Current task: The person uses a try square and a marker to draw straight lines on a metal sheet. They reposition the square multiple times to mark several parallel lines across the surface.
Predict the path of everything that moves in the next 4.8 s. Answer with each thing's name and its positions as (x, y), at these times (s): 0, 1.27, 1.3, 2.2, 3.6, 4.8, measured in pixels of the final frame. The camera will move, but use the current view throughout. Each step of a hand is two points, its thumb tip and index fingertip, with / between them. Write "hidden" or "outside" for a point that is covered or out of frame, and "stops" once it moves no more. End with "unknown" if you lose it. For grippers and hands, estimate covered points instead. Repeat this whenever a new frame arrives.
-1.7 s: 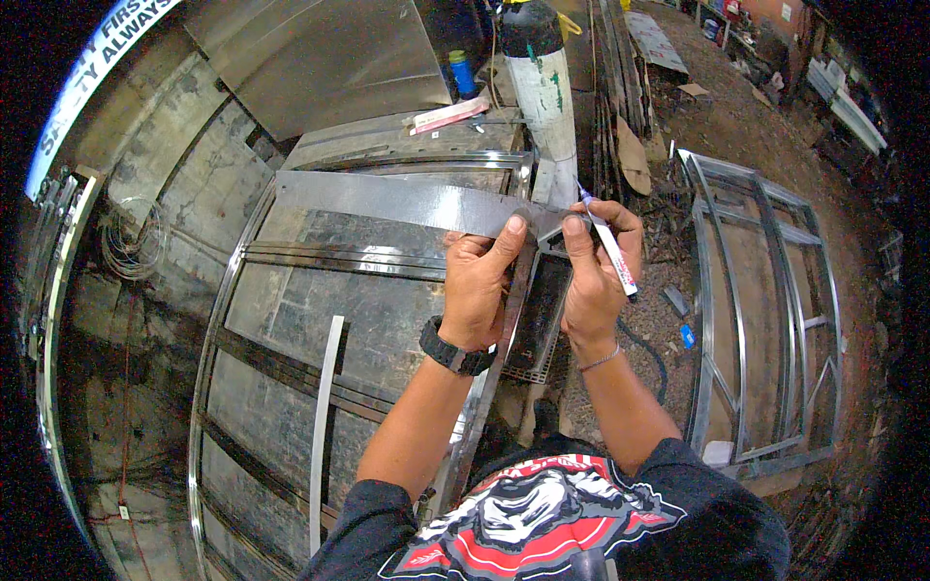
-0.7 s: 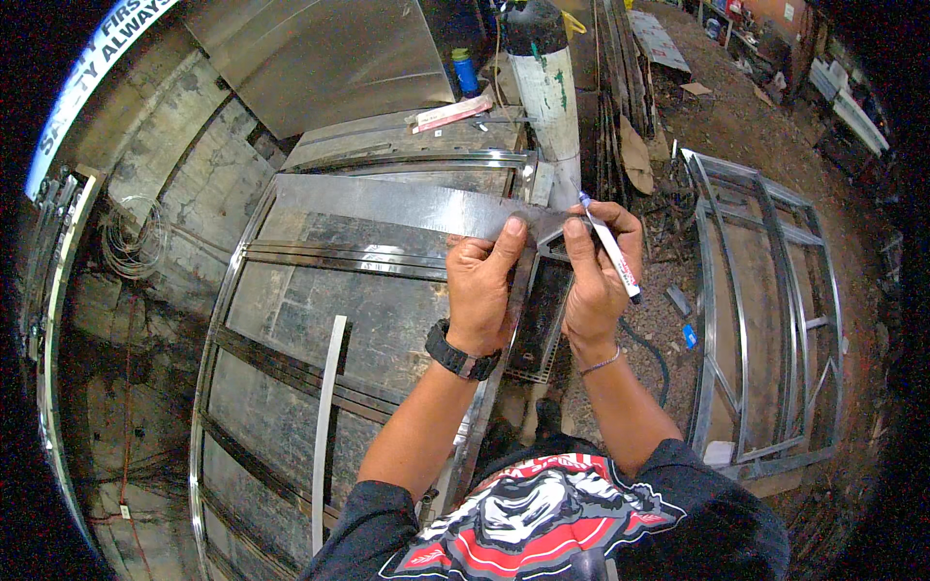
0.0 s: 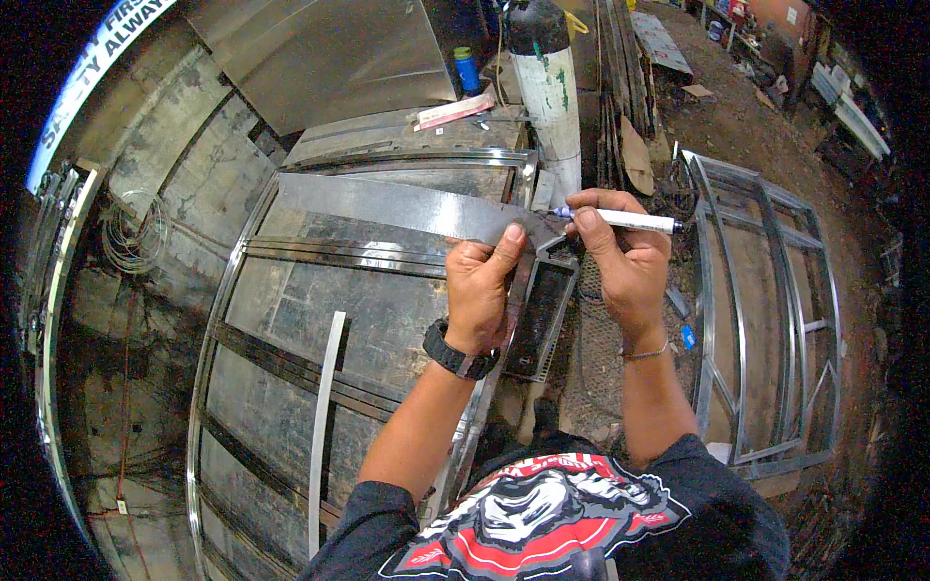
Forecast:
steel try square: (443, 214) (464, 208) (465, 207) (459, 198) (455, 218) (554, 225)
white marker pen: (622, 219) (634, 248) (635, 246) (630, 237) (646, 248) (646, 300)
long thin metal strip: (465, 414) (484, 423) (485, 422) (481, 405) (476, 414) (466, 434)
left hand: (515, 230)/(528, 250) (546, 227)/(549, 227) (546, 223)/(549, 227) (539, 210)/(543, 233) (532, 236)/(537, 247) (504, 292)/(505, 292)
right hand: (580, 212)/(573, 203) (597, 214)/(616, 205) (598, 212)/(616, 204) (590, 201)/(607, 194) (615, 234)/(613, 224) (628, 273)/(623, 270)

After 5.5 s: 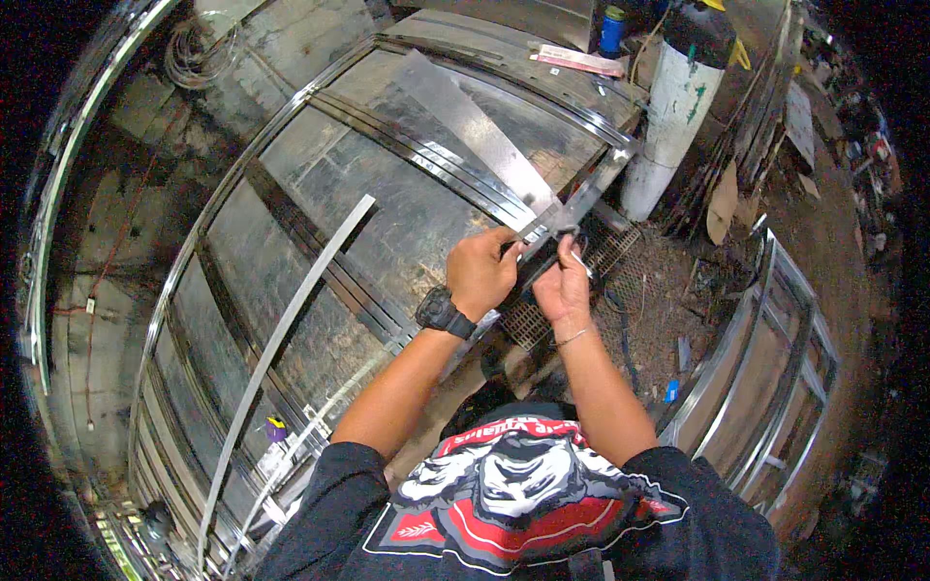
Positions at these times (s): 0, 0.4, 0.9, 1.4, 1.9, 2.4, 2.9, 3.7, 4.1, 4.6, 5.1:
steel try square: (501, 157) (495, 144) (462, 192) (491, 188) (530, 237) (533, 199) (566, 208) (519, 245) (520, 250) (521, 262) (512, 261)
white marker pen: (580, 261) (563, 258) (543, 254) (582, 222) (523, 179) (564, 182) (609, 219) (573, 253) (577, 254) (578, 261) (542, 249)
long thin metal strip: (349, 389) (406, 359) (509, 237) (350, 369) (365, 352) (357, 375) (361, 371) (467, 264) (467, 264) (420, 327) (419, 337)
left hand: (521, 248)/(511, 240) (520, 246)/(511, 234) (512, 263)/(511, 248) (491, 254)/(489, 248) (469, 260)/(467, 239) (453, 271)/(410, 231) (463, 278)/(454, 266) (456, 266)/(420, 233) (479, 258)/(471, 228) (481, 265)/(484, 260) (483, 268)/(486, 269)
right hand: (570, 235)/(561, 227) (553, 227)/(545, 218) (531, 232)/(525, 230) (559, 205)/(560, 202) (498, 180)/(497, 184) (547, 207)/(539, 183) (584, 228)/(590, 203) (551, 272)/(554, 252) (558, 274)/(559, 255) (550, 279)/(559, 264) (505, 253)/(527, 245)

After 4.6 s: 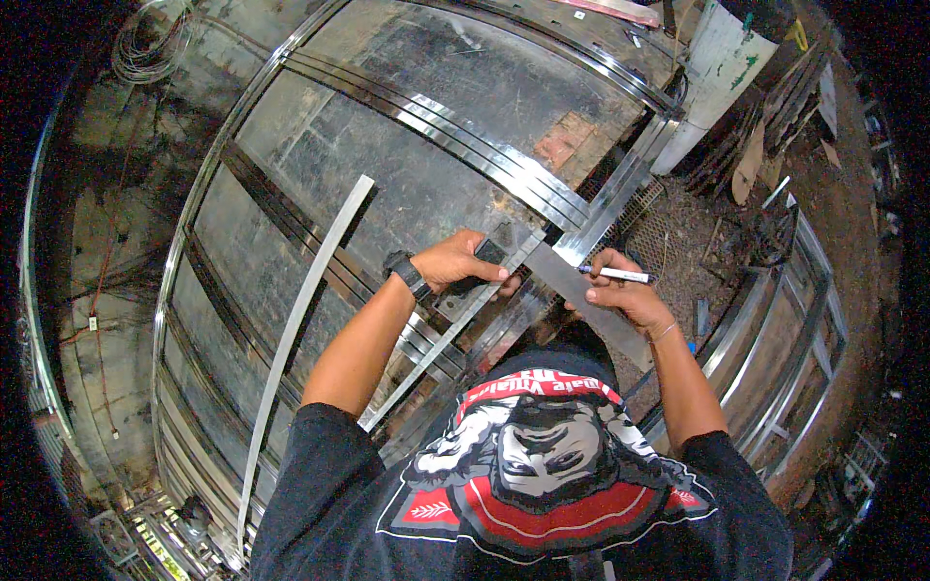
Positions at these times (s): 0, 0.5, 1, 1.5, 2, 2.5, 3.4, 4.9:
steel try square: (554, 272) (542, 270) (542, 285) (544, 287) (550, 306) (551, 312) (558, 323) (558, 326)
white marker pen: (619, 273) (578, 257) (591, 274) (595, 274) (591, 290) (591, 292) (596, 308) (594, 310)
long thin metal strip: (440, 346) (440, 356) (438, 367) (521, 286) (445, 386) (452, 390) (542, 316) (472, 388)
left hand: (507, 278)/(509, 267) (510, 281)/(511, 278) (516, 305)/(513, 292) (522, 299)/(495, 239) (533, 310)/(507, 267) (534, 309)/(511, 276) (544, 325)/(528, 280) (549, 314)/(520, 297)
right hand: (587, 295)/(596, 273) (535, 262)/(560, 250) (537, 273)/(563, 263) (543, 275)/(568, 266) (548, 290)/(569, 284) (548, 296)/(568, 289) (559, 310)/(578, 301) (557, 312)/(576, 305)

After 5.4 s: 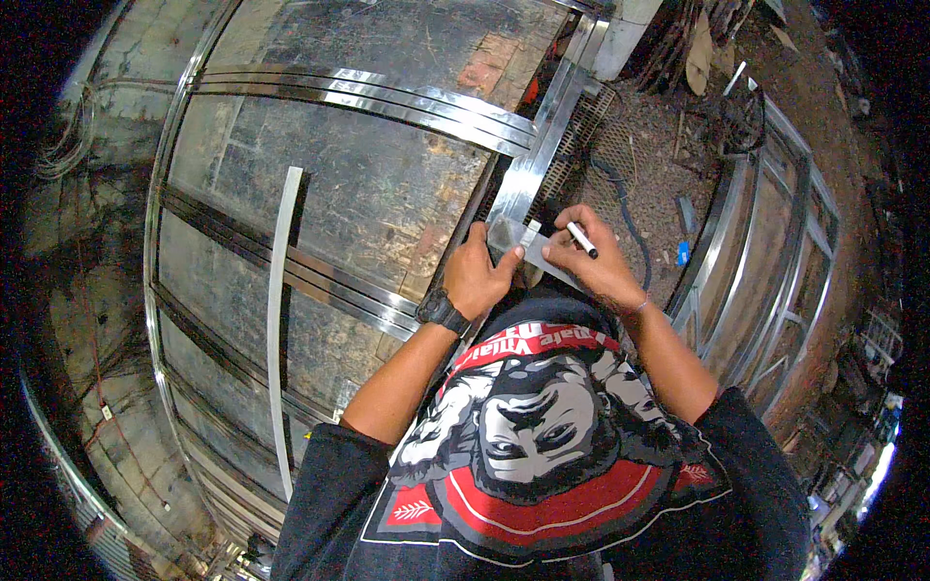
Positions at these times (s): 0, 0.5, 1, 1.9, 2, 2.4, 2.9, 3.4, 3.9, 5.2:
steel try square: (543, 261) (538, 258) (561, 264) (565, 268) (565, 267) (563, 266) (563, 267) (565, 268) (564, 269) (539, 268)
white marker pen: (580, 237) (570, 239) (604, 213) (560, 230) (559, 229) (556, 230) (556, 231) (561, 229) (555, 232) (573, 256)
long thin metal strip: (468, 340) (468, 338) (472, 331) (471, 334) (471, 334) (470, 334) (469, 335) (470, 335) (470, 337) (498, 257)
left hand: (521, 252)/(485, 236) (526, 252)/(493, 238) (521, 250)/(492, 233) (523, 254)/(493, 234) (522, 254)/(492, 235) (522, 254)/(493, 234) (523, 254)/(492, 234) (522, 254)/(495, 235) (522, 255)/(491, 239) (489, 281)/(451, 254)
right hand: (543, 249)/(559, 226) (540, 243)/(556, 225) (580, 218)/(574, 202) (564, 238)/(554, 226) (556, 238)/(549, 227) (549, 240)/(544, 229) (550, 241)/(546, 231) (555, 239)/(549, 229) (552, 241)/(545, 232) (559, 270)/(557, 263)

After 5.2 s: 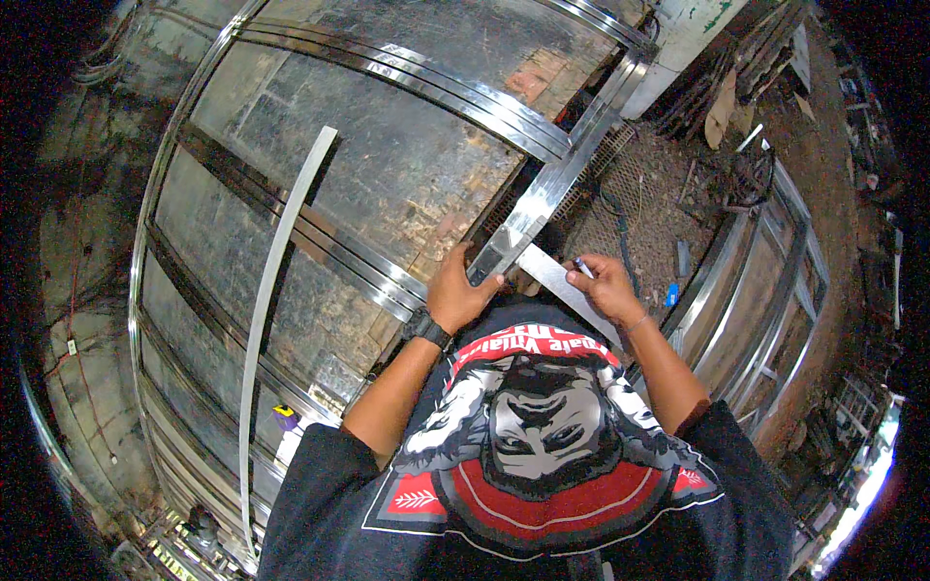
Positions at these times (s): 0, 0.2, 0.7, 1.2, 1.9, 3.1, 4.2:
steel try square: (549, 273) (545, 271) (538, 276) (537, 279) (524, 282) stops
white marker pen: (583, 267) (583, 270) (572, 272) (571, 274) (546, 260) stops
long thin metal strip: (511, 256) (518, 244) (462, 320) (464, 324) (513, 269) (530, 255) (523, 263)
left hand: (500, 276)/(466, 245) (507, 265)/(477, 239) (508, 257)/(481, 234) (510, 254)/(483, 230) (514, 283)/(490, 237) (515, 277)/(488, 247) (514, 289)/(487, 248)
right hand: (568, 278)/(566, 272) (566, 278)/(563, 271) (555, 282)/(552, 274) (553, 282)/(551, 277) (525, 259)/(533, 267) stops

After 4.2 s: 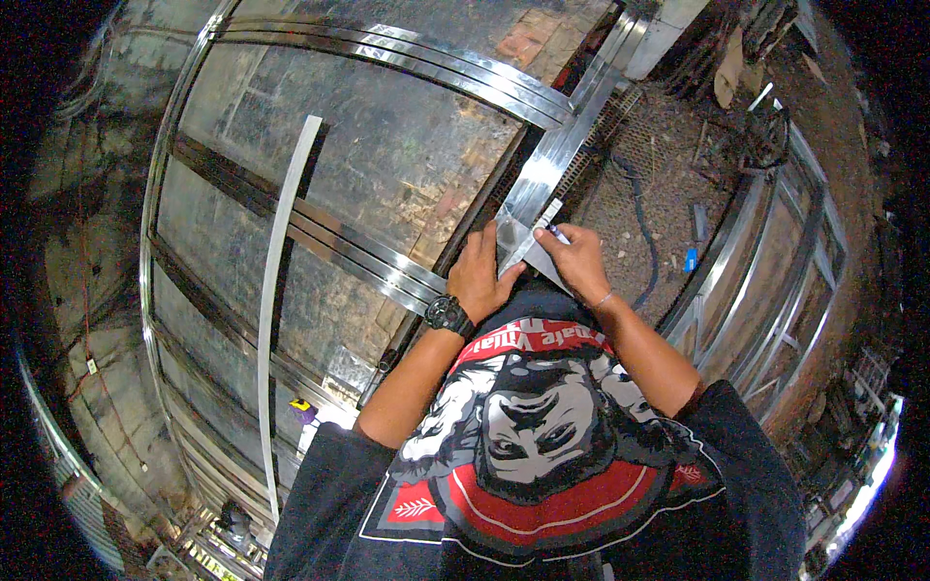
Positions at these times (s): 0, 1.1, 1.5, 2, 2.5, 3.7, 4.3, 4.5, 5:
steel try square: (539, 260) (559, 270) (560, 271) (560, 271) (559, 270) (560, 269) (560, 267) (559, 265) (550, 264)
white marker pen: (559, 235) (576, 253) (576, 251) (552, 237) (553, 240) (556, 240) (597, 267) (590, 260) (584, 263)
long thin metal strip: (530, 238) (543, 218) (542, 218) (541, 218) (542, 219) (543, 217) (543, 212) (537, 208) (399, 387)
left hand: (522, 266)/(491, 224) (518, 265)/(529, 230) (517, 265)/(533, 238) (516, 264)/(531, 238) (518, 266)/(530, 237) (516, 267)/(529, 236) (516, 262)/(529, 234) (516, 265)/(526, 231) (480, 309)/(448, 280)
right hand: (539, 231)/(543, 239) (562, 228)/(555, 241) (565, 225)/(554, 240) (545, 242)/(539, 240) (544, 244)/(538, 241) (549, 247)/(541, 239) (577, 279)/(573, 266) (574, 273)/(569, 259) (568, 275)/(563, 260)

